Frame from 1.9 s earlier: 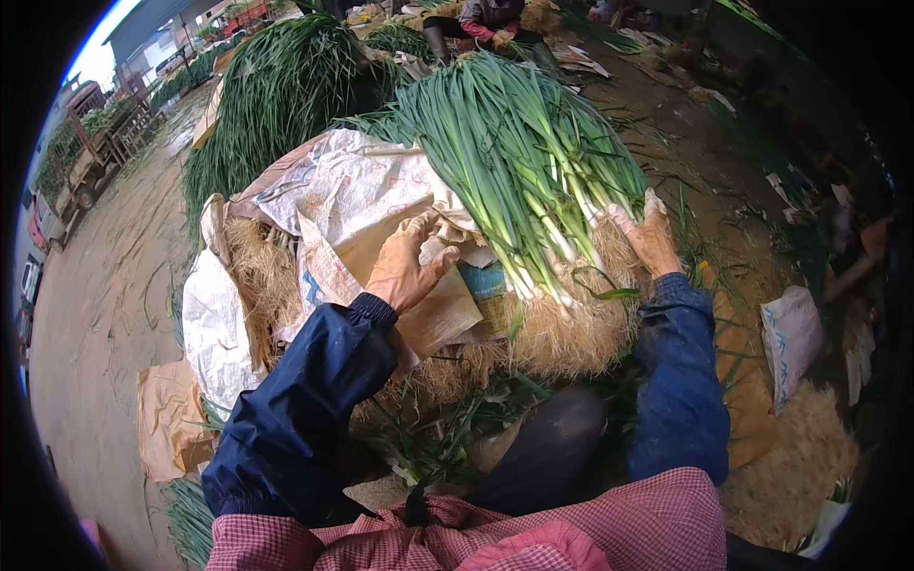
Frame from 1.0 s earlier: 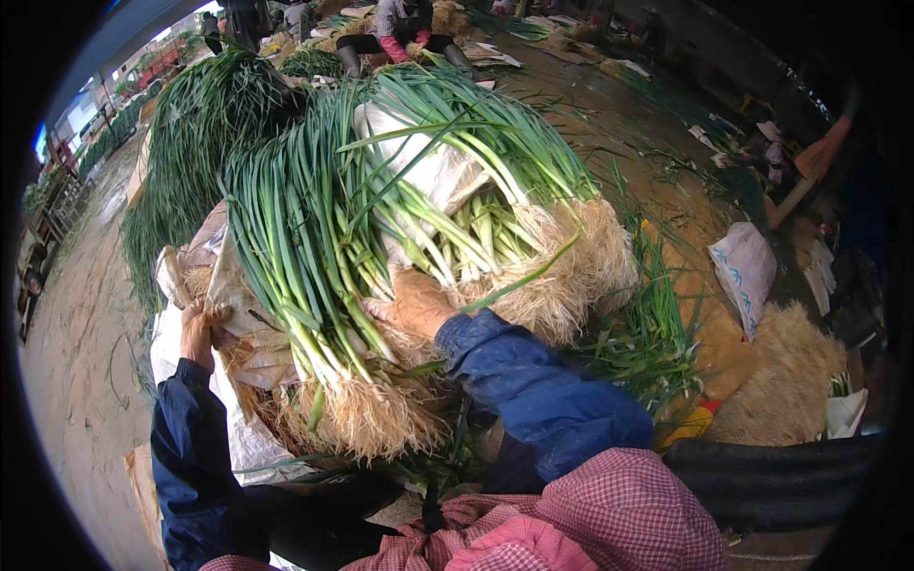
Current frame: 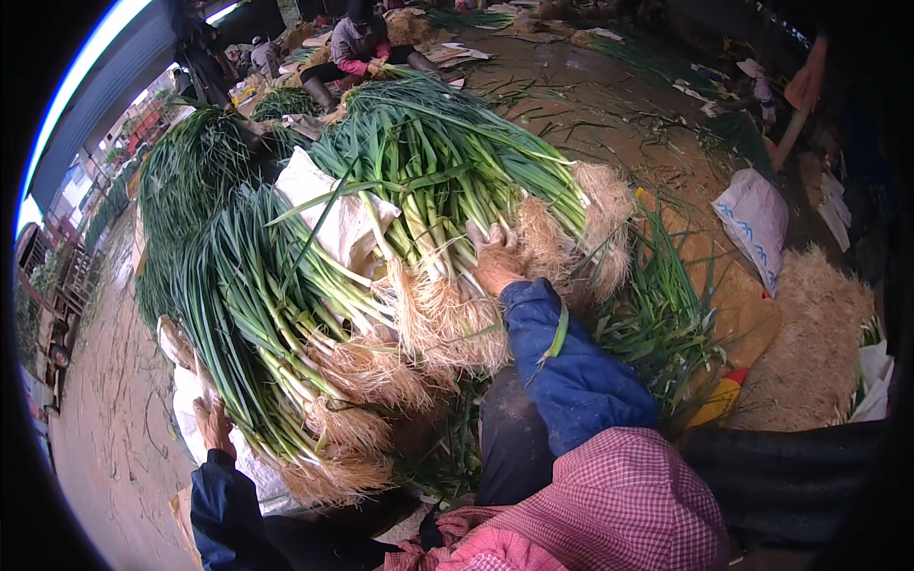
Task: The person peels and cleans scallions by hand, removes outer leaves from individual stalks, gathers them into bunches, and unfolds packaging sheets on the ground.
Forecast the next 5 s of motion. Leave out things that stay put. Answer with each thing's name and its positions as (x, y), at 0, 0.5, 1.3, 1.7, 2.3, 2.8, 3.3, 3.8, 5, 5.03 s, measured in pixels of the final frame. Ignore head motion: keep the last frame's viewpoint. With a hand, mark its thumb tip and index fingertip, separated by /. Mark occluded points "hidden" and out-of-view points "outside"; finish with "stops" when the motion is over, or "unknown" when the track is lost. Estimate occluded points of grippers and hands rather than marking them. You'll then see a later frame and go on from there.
white woven packaging sheet: (214, 421) (227, 446) (206, 467) stops
gathered bunch of scallions: hidden hidden (265, 375) (252, 403) (234, 405) (280, 425) (247, 441) (254, 455) (280, 445) (278, 447)
left hand: (213, 396)/(201, 393) (195, 405)/(190, 408) (313, 456)/(322, 448) (287, 500)/(258, 489) (282, 470)/(275, 458) (334, 503)/(343, 495) (324, 505)/(312, 487) (312, 515)/(322, 497) (351, 495)/(364, 458) (350, 499)/(362, 459)
right hand: (465, 262)/(477, 223) (495, 230)/(506, 214) (420, 344)/(403, 303) (284, 421)/(294, 417) (404, 424)/(403, 419) (325, 435)/(335, 435) (333, 447)/(343, 426) (346, 443)/(340, 453) (352, 467)/(350, 478) (358, 470)/(359, 483)

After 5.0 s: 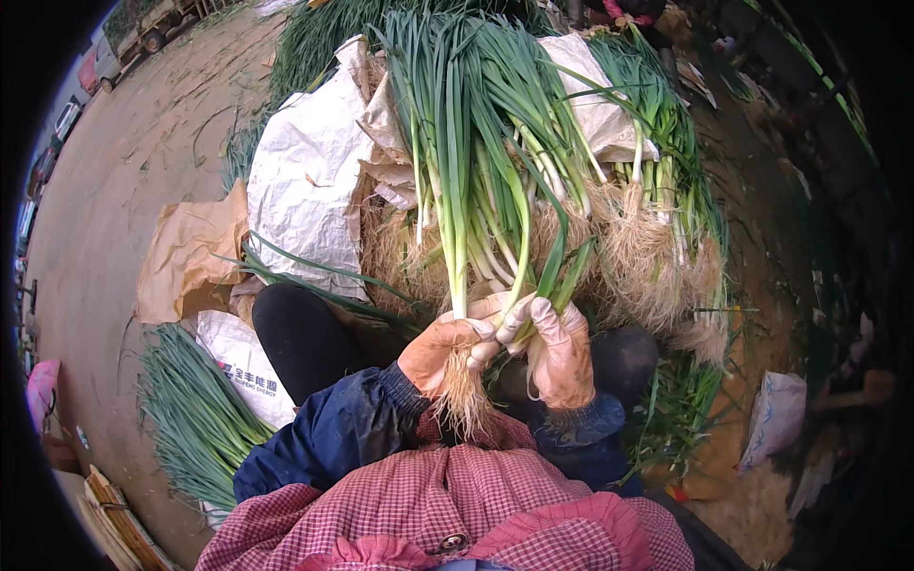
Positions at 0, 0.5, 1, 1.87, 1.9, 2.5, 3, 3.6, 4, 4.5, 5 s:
gathered bunch of scallions: (457, 221) (375, 189) (379, 199) (364, 203) (367, 203) (380, 229) (383, 221) (399, 218) (393, 215) (393, 227) (408, 227)
left hand: (488, 325)/(515, 298) (415, 297)/(405, 282) (401, 302)/(398, 296) (391, 306)/(404, 287) (395, 307)/(410, 290) (438, 346)/(429, 334) (426, 324)/(427, 309) (410, 327)/(444, 329) (401, 315)/(429, 321) (410, 325)/(431, 325) (415, 327)/(454, 329)
right hand: (546, 305)/(520, 317) (445, 249)/(457, 245) (525, 251)/(506, 255) (580, 280)/(578, 265) (622, 303)/(623, 288) (463, 262)/(475, 263) (518, 289)/(504, 286) (450, 217)/(433, 223) (488, 242)/(476, 247) (480, 268)/(471, 267) (511, 277)/(496, 267)

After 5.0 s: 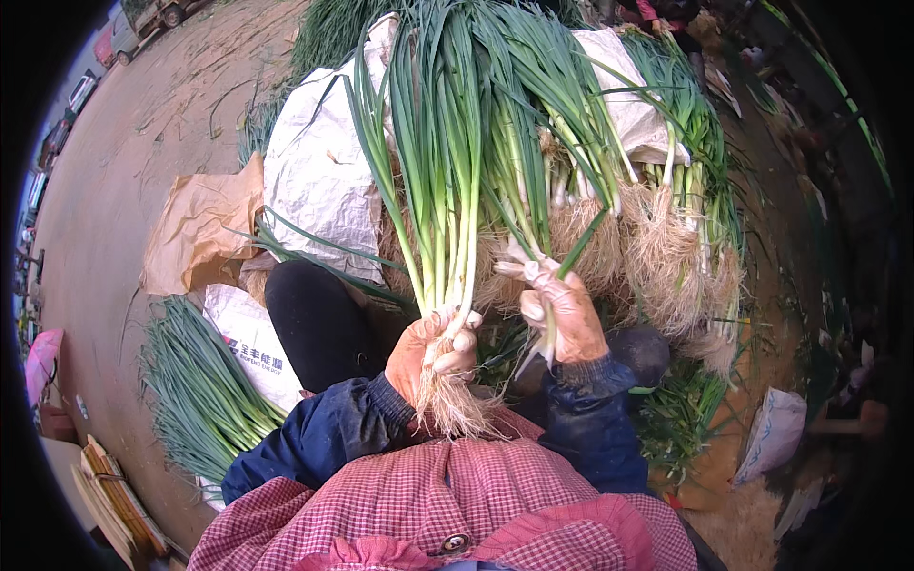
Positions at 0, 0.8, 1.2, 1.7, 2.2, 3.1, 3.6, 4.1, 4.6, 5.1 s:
gathered bunch of scallions: (440, 211) (439, 213) (438, 216) (431, 217) (440, 217) (440, 212) (441, 191) (459, 221) (445, 220) (418, 204)
left hand: (439, 315)/(478, 321) (433, 315)/(475, 330) (439, 329)/(482, 341) (444, 342)/(479, 318) (473, 335)/(476, 318) (463, 327)/(475, 315) (451, 309)/(475, 301) (481, 355)/(489, 343) (447, 369)/(459, 359) (415, 350)/(429, 342)
right hand: (541, 272)/(526, 260) (493, 276)/(483, 273) (474, 257)/(464, 248) (714, 354)/(718, 340) (490, 308)/(489, 300) (523, 285)/(509, 276) (634, 322)/(637, 314) (507, 281)/(503, 289) (510, 255)/(485, 254) (626, 286)/(600, 262)

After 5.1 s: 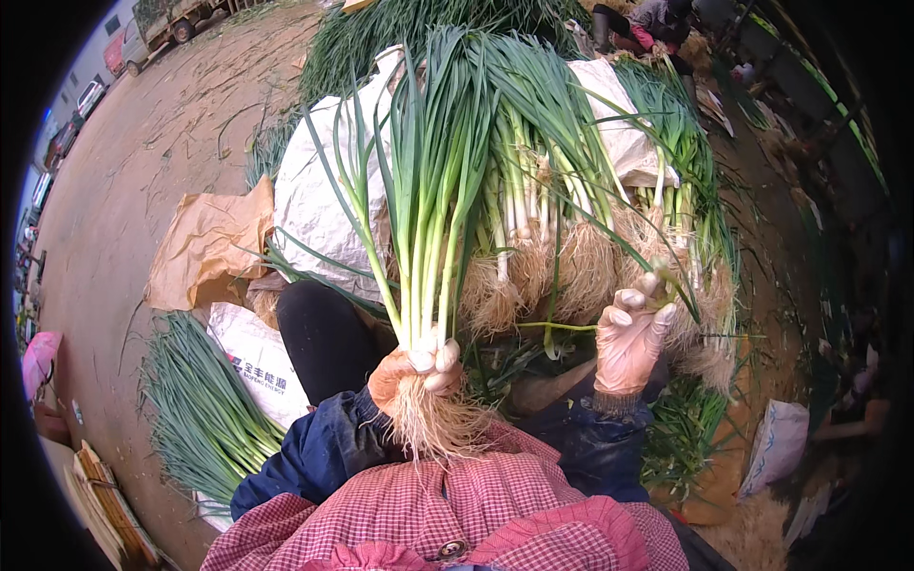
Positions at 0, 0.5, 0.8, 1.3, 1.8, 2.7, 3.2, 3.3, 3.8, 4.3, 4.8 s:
gathered bunch of scallions: (424, 228) (390, 221) (431, 226) (414, 231) (432, 249) (441, 253) (432, 260) (433, 264) (428, 261) (418, 266) (409, 261)
left hand: (423, 363)/(435, 355) (408, 333)/(429, 305) (455, 350)/(461, 334) (442, 352)/(452, 336) (466, 370)/(476, 355) (474, 366)/(476, 350) (468, 375)/(471, 356) (465, 375)/(470, 357) (450, 370)/(472, 332) (456, 380)/(455, 358) (441, 373)/(446, 360)
right hand: (614, 299)/(590, 279) (682, 314)/(676, 305) (503, 262)/(520, 264) (460, 245)/(453, 256) (498, 265)/(474, 268) (489, 241)/(511, 250) (510, 304)/(504, 312) (469, 313)/(466, 322) (563, 311)/(559, 298) (459, 308)/(451, 312) (572, 297)/(554, 281)

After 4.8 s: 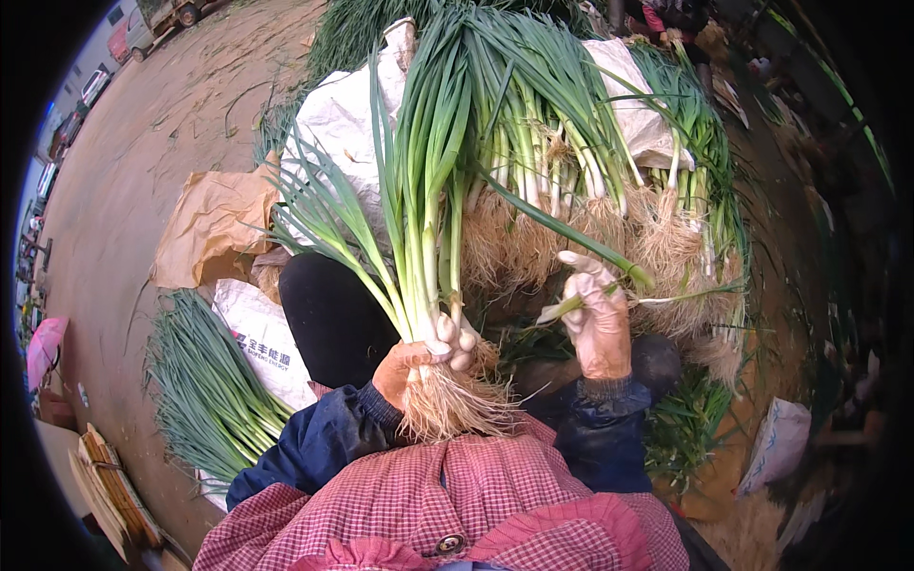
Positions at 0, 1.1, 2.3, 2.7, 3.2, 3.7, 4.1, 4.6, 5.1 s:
gathered bunch of scallions: (414, 231) (407, 238) (420, 246) (431, 244) (433, 240) (436, 239) (427, 239) (434, 233) (422, 244)
left hand: (444, 349)/(450, 335) (439, 353)/(447, 331) (432, 355)/(453, 328) (439, 349)/(462, 329) (453, 340)/(474, 332) (467, 337)/(474, 315) (458, 342)/(469, 316) (460, 341)/(473, 333) (440, 346)/(463, 329)
right hand: (583, 274)/(566, 256) (476, 296)/(469, 298) (723, 365)/(715, 359) (482, 325)/(465, 305) (480, 354)/(482, 350) (506, 274)/(500, 243) (511, 295)/(503, 284) (487, 260)/(476, 261) (528, 370)/(518, 354)

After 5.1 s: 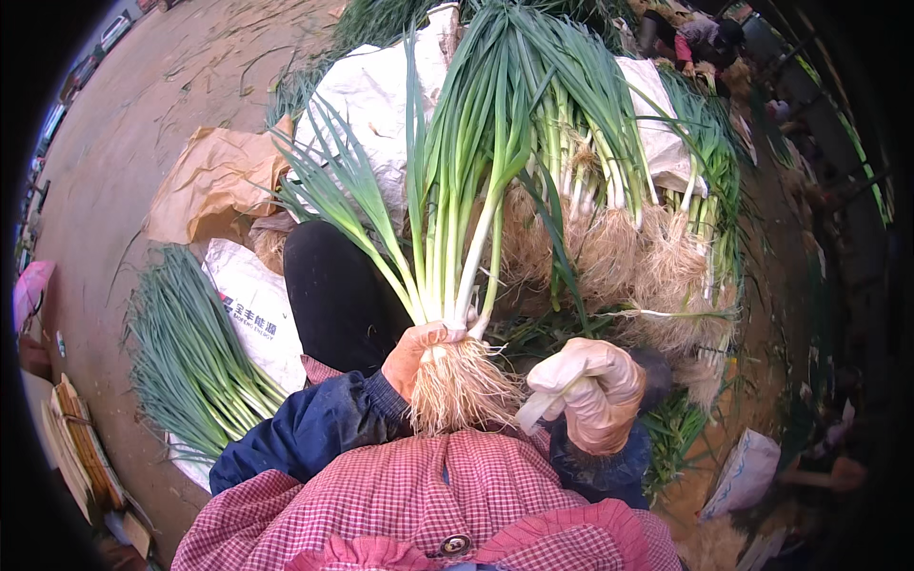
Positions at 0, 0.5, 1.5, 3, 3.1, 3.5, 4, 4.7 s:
gathered bunch of scallions: (444, 226) (361, 187) (485, 186) (471, 175) (474, 173) (438, 171) (476, 189) (471, 190)
left hand: (450, 332)/(473, 317) (283, 345)/(376, 289) (502, 321)/(520, 293) (476, 308)/(510, 282) (476, 309)/(509, 282) (452, 303)/(500, 262) (488, 315)/(506, 298) (478, 313)/(500, 294)
right hand: (553, 362)/(543, 346) (561, 182)/(571, 170) (553, 254)/(551, 257) (601, 194)/(615, 193) (592, 194)/(606, 194) (588, 187)/(587, 189) (524, 182)/(527, 189) (520, 174)/(537, 157)

